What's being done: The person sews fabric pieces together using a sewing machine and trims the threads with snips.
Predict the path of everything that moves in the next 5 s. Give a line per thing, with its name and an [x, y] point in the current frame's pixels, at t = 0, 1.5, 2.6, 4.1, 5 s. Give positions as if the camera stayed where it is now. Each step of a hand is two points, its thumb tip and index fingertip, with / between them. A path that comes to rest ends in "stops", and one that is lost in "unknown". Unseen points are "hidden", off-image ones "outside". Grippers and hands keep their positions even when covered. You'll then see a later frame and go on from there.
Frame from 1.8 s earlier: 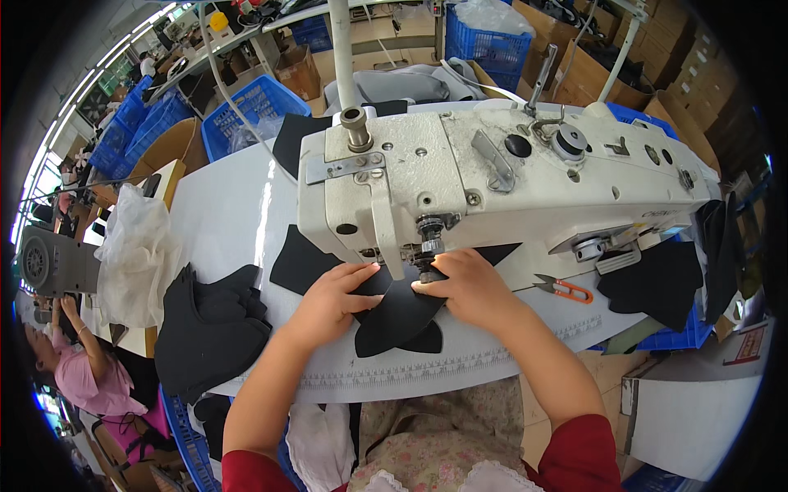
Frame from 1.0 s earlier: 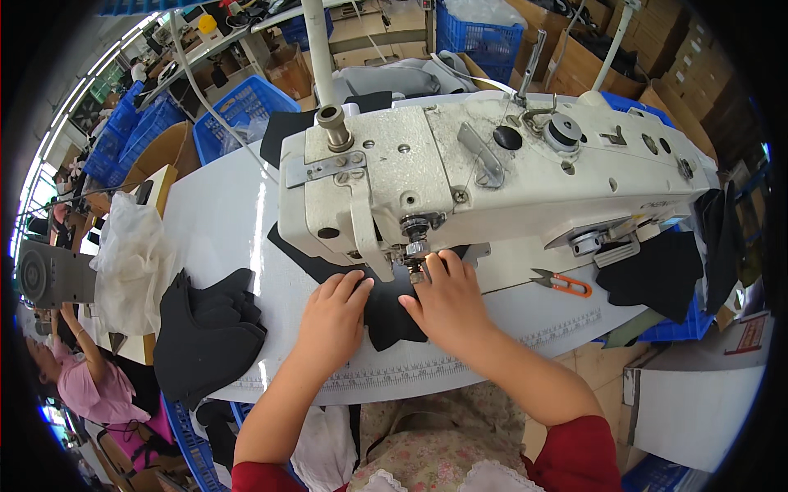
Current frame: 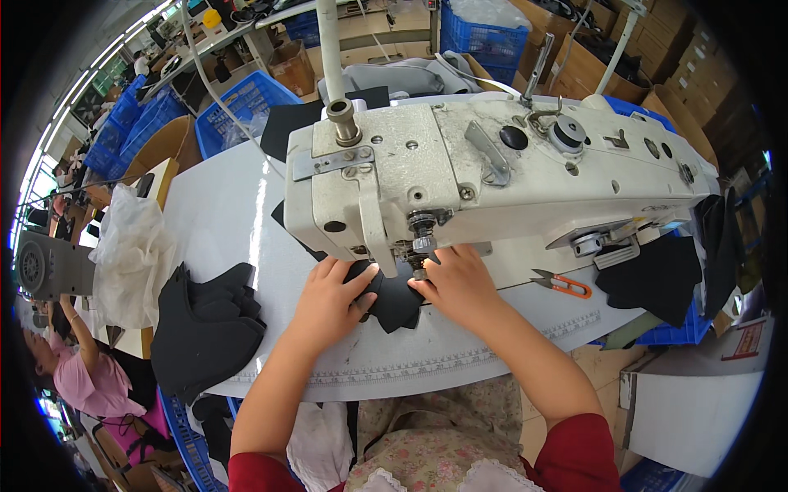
black fabric piece: [392, 295] [383, 286] [374, 267] [378, 325] [378, 325]
left hand: [369, 298]/[374, 271] [369, 290]/[362, 261] [362, 290]/[376, 275] [374, 324]/[379, 330] [368, 292]/[363, 288]
right hand: [412, 284]/[428, 266] [410, 281]/[434, 267] [427, 275]/[418, 267] [437, 337]/[429, 318] [397, 282]/[396, 311]

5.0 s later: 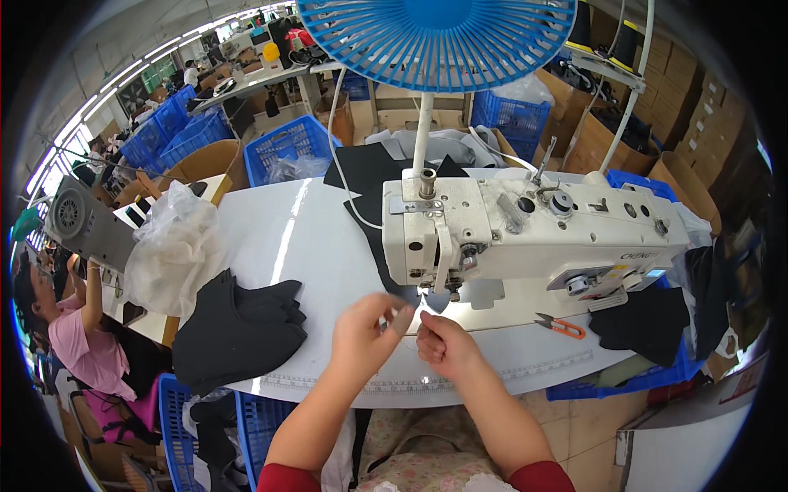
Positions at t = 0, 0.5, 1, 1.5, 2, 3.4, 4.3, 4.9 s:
orange thread snips: [561, 326] [561, 326] [561, 326] [561, 326] [561, 326] [440, 397] [541, 334] [541, 334]
left hand: [407, 312]/[403, 310] [419, 279]/[412, 280] [409, 301]/[412, 310] [413, 287]/[415, 293] [417, 306]/[417, 313] [407, 372]/[412, 384] [419, 381]/[423, 388] [393, 295]/[389, 301]
right hand: [427, 312]/[424, 335] [419, 320]/[418, 342] [411, 334]/[413, 350] [430, 337]/[432, 326] [508, 332]/[508, 316] [439, 407]/[441, 396] [440, 380]/[435, 372] [443, 295]/[448, 293]

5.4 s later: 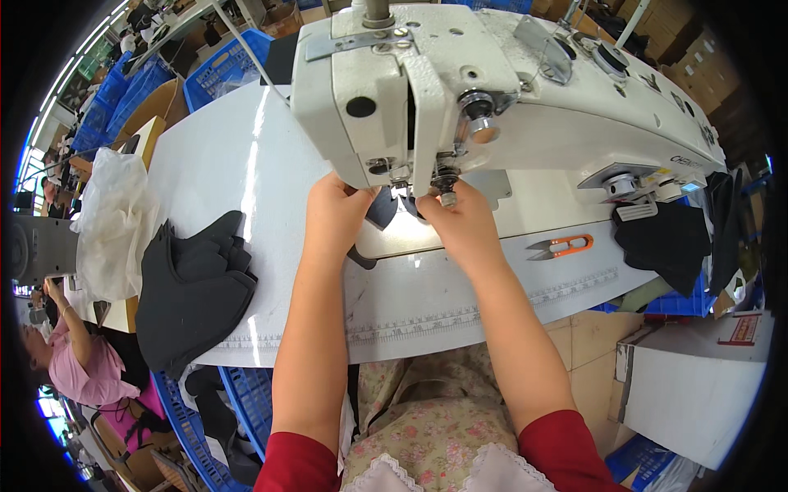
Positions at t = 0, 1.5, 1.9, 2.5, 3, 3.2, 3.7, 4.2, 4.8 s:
left hand: [377, 186]/[372, 182] [423, 200]/[450, 206] [374, 186]/[367, 194] [381, 183]/[379, 181] [382, 184]/[380, 180] [382, 184]/[380, 180] [384, 184]/[384, 179] [385, 188]/[386, 177] [363, 283]/[358, 276]
right hand: [417, 200]/[423, 199] [420, 206]/[424, 201] [418, 197]/[425, 200] [418, 197]/[424, 199] [417, 195]/[425, 201] [418, 193]/[425, 201] [418, 192]/[425, 197] [411, 194]/[420, 185] [398, 275]/[393, 263]

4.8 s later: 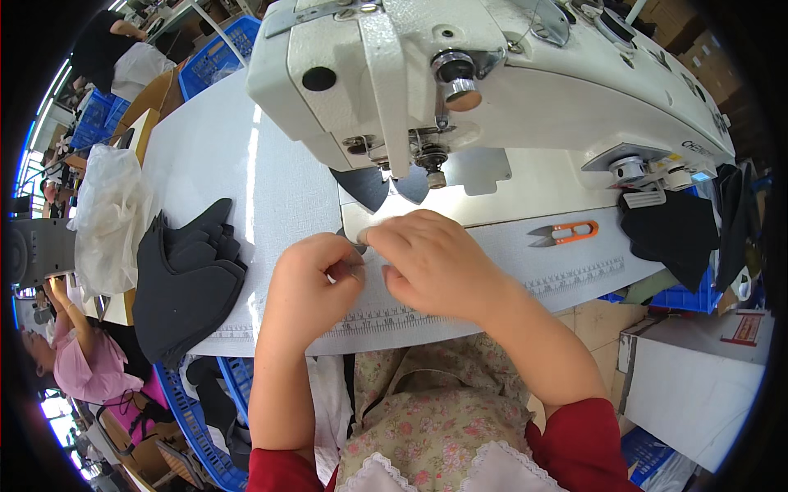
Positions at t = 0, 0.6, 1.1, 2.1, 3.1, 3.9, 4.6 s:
left hand: [354, 271]/[349, 264] [373, 173]/[364, 162] [380, 179]/[371, 179] [384, 179]/[375, 170] [301, 153]/[312, 151] [367, 190]/[360, 184] [351, 151]/[346, 130]
right hand: [390, 262]/[384, 250] [409, 184]/[416, 182] [408, 191]/[414, 187] [406, 185]/[415, 185] [408, 198]/[418, 196] [402, 214]/[414, 207] [401, 201]/[395, 193]

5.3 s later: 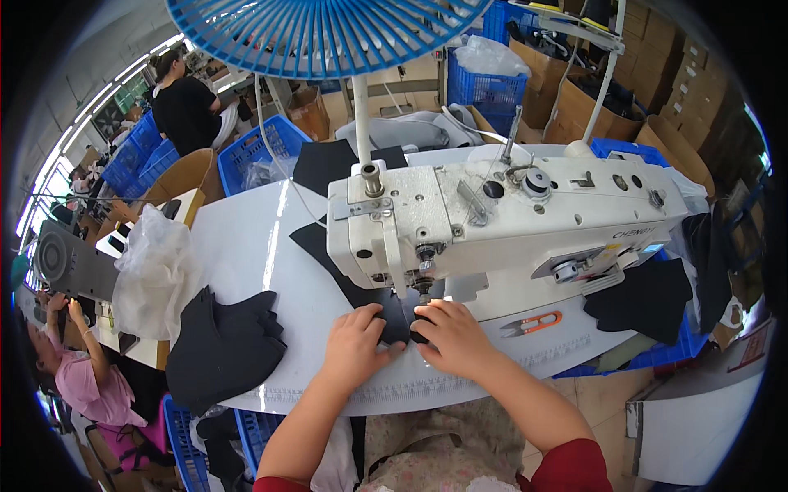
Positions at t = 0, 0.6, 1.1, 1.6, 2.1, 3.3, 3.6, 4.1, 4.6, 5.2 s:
black fabric piece: [376, 301] [374, 304] [385, 307] [397, 317] [398, 319] [392, 308] [391, 307] [392, 304] [388, 301] hidden
left hand: [396, 348]/[385, 324] [399, 355]/[407, 318] [382, 341]/[397, 322] [380, 332]/[394, 316] [380, 329]/[390, 320] [374, 318]/[386, 313] [376, 314]/[385, 309] [381, 316]/[387, 308] [379, 313]/[384, 305] [381, 301]/[379, 301]
right hand: [423, 348]/[417, 329] [425, 351]/[421, 319] [425, 347]/[420, 318] [424, 338]/[422, 311] [421, 340]/[419, 314] [433, 328]/[427, 313] [432, 327]/[430, 314] [428, 327]/[429, 312] [413, 326]/[425, 314] [410, 325]/[427, 306]

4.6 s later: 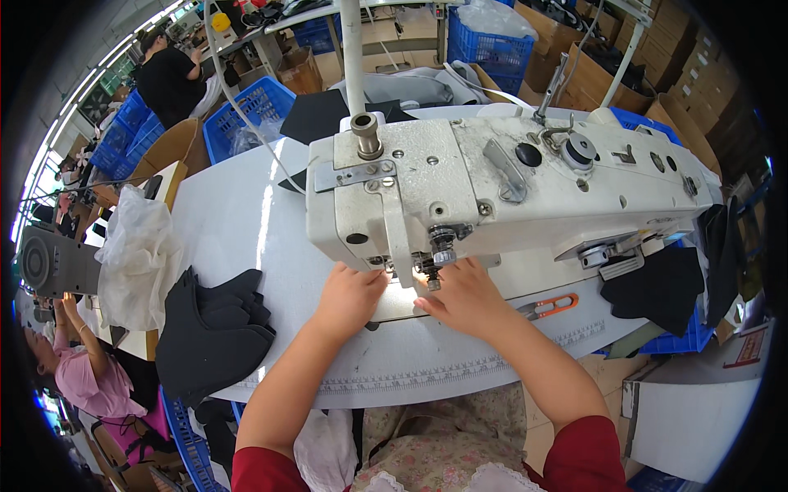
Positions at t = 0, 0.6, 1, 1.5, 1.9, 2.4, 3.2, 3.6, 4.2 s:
black fabric piece: [387, 274] hidden hidden hidden hidden hidden [280, 230] [277, 236] [279, 238]
black fabric piece: [314, 116] [314, 116] [314, 116] [314, 116] [314, 116] [314, 116] [295, 147] [292, 152] [291, 161]
orange thread snips: [548, 306] [548, 306] [548, 306] [548, 306] [548, 306] [548, 306] [534, 308] [447, 309] [376, 279]
left hand: [377, 288]/[383, 279] [378, 274]/[377, 275] [376, 274]/[377, 269] [379, 273]/[378, 267] [374, 277]/[376, 268] [373, 275]/[378, 264] [327, 261]/[327, 257] [323, 273]/[324, 255] [327, 279]/[327, 253]
right hand: [416, 304]/[428, 289] [412, 303]/[431, 280] [412, 303]/[430, 278] [411, 301]/[429, 281] [411, 300]/[438, 288] [411, 300]/[434, 288] [543, 320]/[540, 303] [450, 318]/[453, 311] [385, 294]/[391, 273]

